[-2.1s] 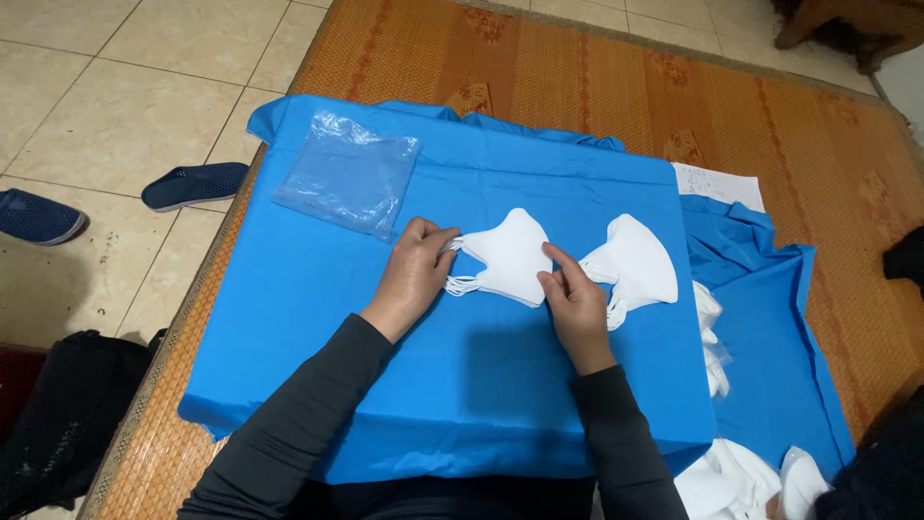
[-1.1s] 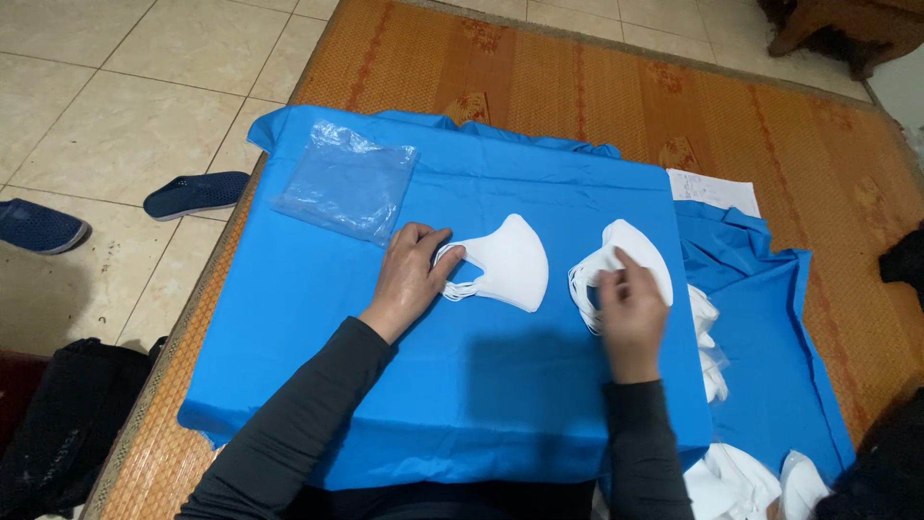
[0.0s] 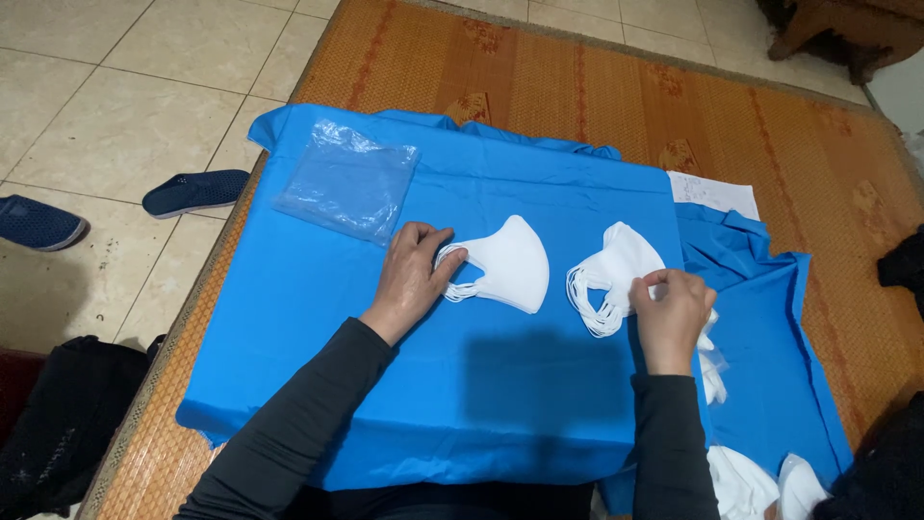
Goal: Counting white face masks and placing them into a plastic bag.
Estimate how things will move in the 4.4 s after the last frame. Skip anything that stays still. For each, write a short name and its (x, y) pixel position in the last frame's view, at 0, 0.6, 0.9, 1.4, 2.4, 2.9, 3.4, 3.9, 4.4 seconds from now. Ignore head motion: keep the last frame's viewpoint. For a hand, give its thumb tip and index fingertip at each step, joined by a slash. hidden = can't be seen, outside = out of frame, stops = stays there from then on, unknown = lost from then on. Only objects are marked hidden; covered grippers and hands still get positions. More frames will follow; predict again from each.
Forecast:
white face mask: (630, 261) (545, 246) (526, 255) (510, 262) (513, 262) (513, 262) (513, 262) (513, 262) hidden
white face mask: hidden (632, 266) (632, 266) (632, 266) (632, 266) (632, 266) (630, 264) (599, 264) (520, 254)
left hand: (465, 252)/(449, 234) (475, 263)/(479, 235) (458, 253)/(460, 223) (453, 266)/(456, 240) (462, 259)/(453, 236) (463, 260)/(453, 238) (463, 261)/(453, 238) (482, 268)/(464, 230) (474, 263)/(485, 242)
right hand: (639, 284)/(646, 288) (553, 271)/(567, 272) (552, 273)/(550, 254) (533, 278)/(538, 259) (627, 285)/(656, 264) (634, 289)/(662, 278) (632, 290)/(648, 290) (628, 286)/(637, 288) (544, 281)/(562, 281)

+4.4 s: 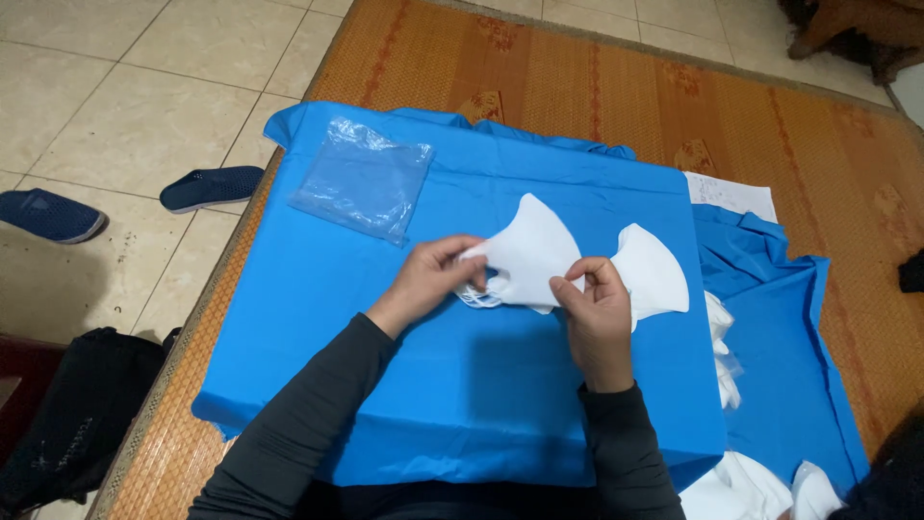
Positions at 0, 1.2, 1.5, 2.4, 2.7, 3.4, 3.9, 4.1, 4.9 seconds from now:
white face mask: (650, 270) (650, 270) (650, 270) (650, 270) (647, 268) (651, 269) (645, 260) (576, 247) (522, 261)
left hand: (483, 261)/(494, 241) (456, 265)/(469, 241) (467, 263)/(466, 238) (476, 253)/(462, 231) (476, 254)/(462, 230) (481, 256)/(472, 219) (495, 274)/(497, 225) (490, 281)/(496, 223) (461, 259)/(467, 234)
right hand: (553, 281)/(572, 281) (545, 283)/(545, 262) (549, 283)/(550, 263) (657, 291)/(677, 284) (655, 295)/(665, 294) (663, 296)/(667, 295) (666, 301)/(677, 256) (605, 287)/(617, 246) (554, 284)/(555, 256)

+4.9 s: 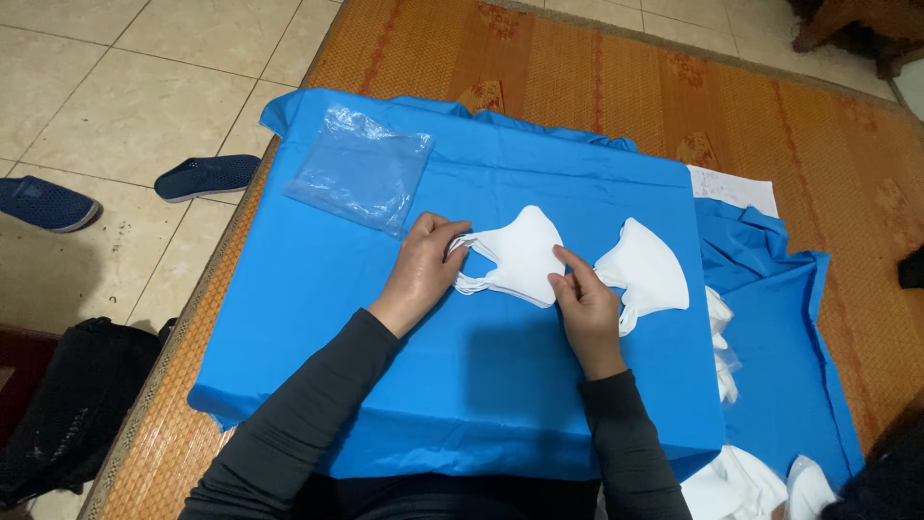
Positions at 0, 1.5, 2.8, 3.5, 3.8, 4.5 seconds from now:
white face mask: (648, 267) (639, 265) (538, 245) (526, 253) stops
left hand: (463, 252)/(469, 227) (476, 246)/(460, 224) (474, 247)/(470, 202) (468, 250)/(472, 222) (460, 253)/(471, 230) (473, 249)/(463, 218)
right hand: (556, 278)/(558, 250) (652, 288)/(675, 282) (566, 270)/(564, 237) (551, 274)/(554, 248) (552, 274)/(551, 252) (652, 287)/(678, 265)

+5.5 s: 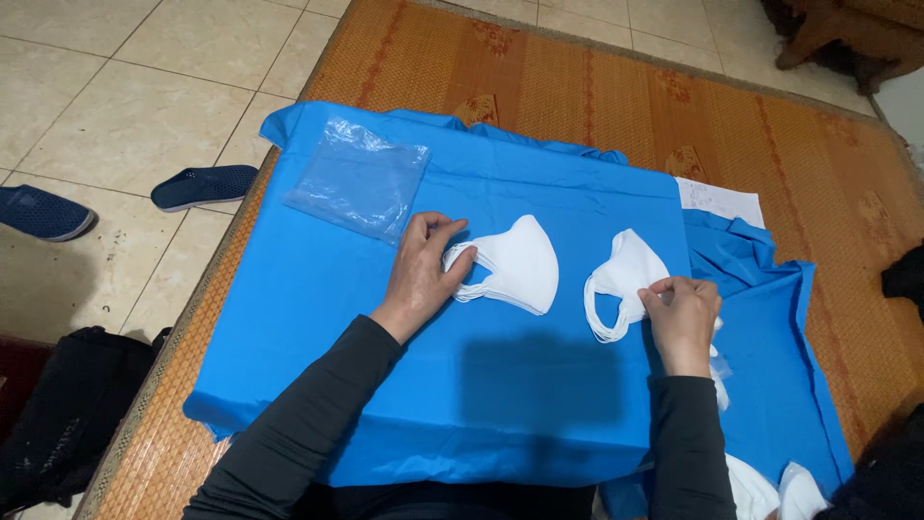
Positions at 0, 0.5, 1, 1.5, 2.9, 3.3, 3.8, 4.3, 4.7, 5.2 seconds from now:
white face mask: (634, 267) (635, 268) (634, 267) (620, 262) (519, 259) stops
left hand: (474, 251)/(465, 224) (479, 255)/(473, 226) (479, 256)/(474, 230) (485, 263)/(484, 229) (456, 260)/(465, 239) (467, 266)/(462, 239) (461, 230)/(463, 230) stops
right hand: (641, 296)/(654, 295) (641, 295)/(672, 269) (644, 293)/(668, 276) (657, 270)/(661, 266) (551, 276)/(546, 257) (567, 272)/(566, 255) (642, 291)/(679, 268) (645, 290)/(675, 267) (642, 291)/(671, 271) (646, 293)/(665, 284)

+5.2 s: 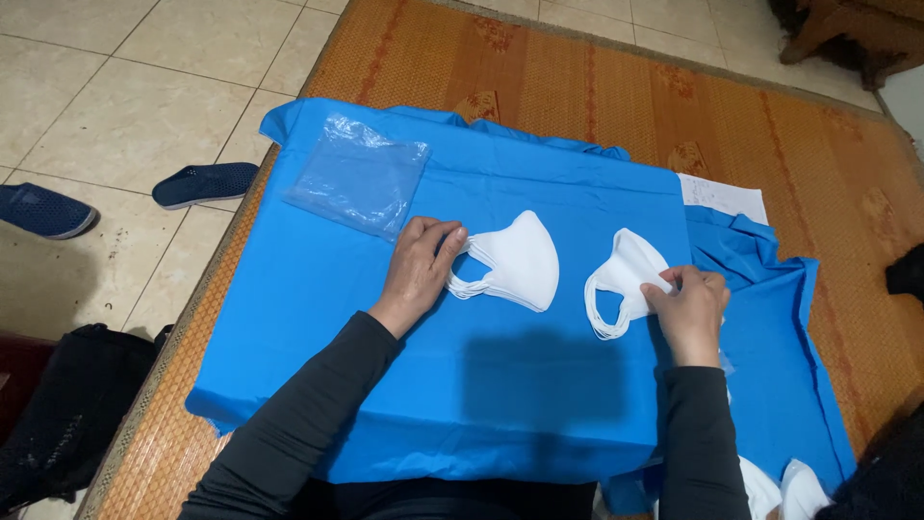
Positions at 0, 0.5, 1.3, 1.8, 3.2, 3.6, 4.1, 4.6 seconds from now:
white face mask: (635, 267) (638, 263) (537, 254) (526, 260) stops
left hand: (462, 227)/(461, 227) (488, 260)/(480, 233) (471, 253)/(470, 211) (462, 265)/(472, 233) (478, 245)/(468, 233) (465, 231)/(471, 228) stops
right hand: (647, 290)/(666, 282) (670, 287)/(659, 260) (564, 272)/(565, 249) (557, 271)/(554, 250) (646, 288)/(679, 269) (646, 286)/(677, 264) (647, 287)/(673, 255) (646, 288)/(670, 259)

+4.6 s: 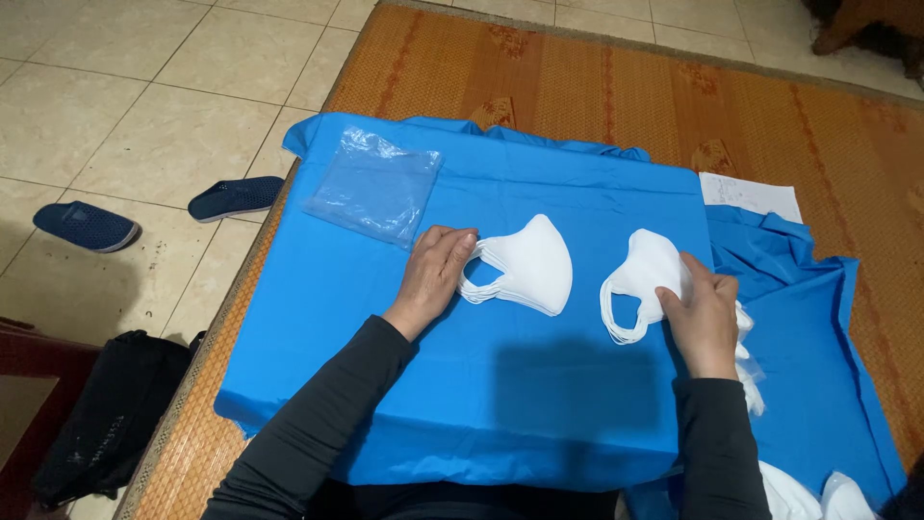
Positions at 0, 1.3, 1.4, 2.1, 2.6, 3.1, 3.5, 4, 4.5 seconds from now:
white face mask: (654, 269) (548, 254) (545, 255) (528, 262) stops
left hand: (471, 236)/(478, 232) (483, 260)/(482, 221) (477, 256)/(480, 222) (471, 266)/(477, 235) (488, 262)/(475, 236) stops
right hand: (660, 291)/(685, 260) (581, 273)/(596, 240) (577, 273)/(594, 240) (559, 272)/(556, 253) (612, 268)/(620, 249) (653, 278)/(678, 270) (654, 277)/(679, 274) (649, 278)/(669, 271) (665, 278)/(679, 261)

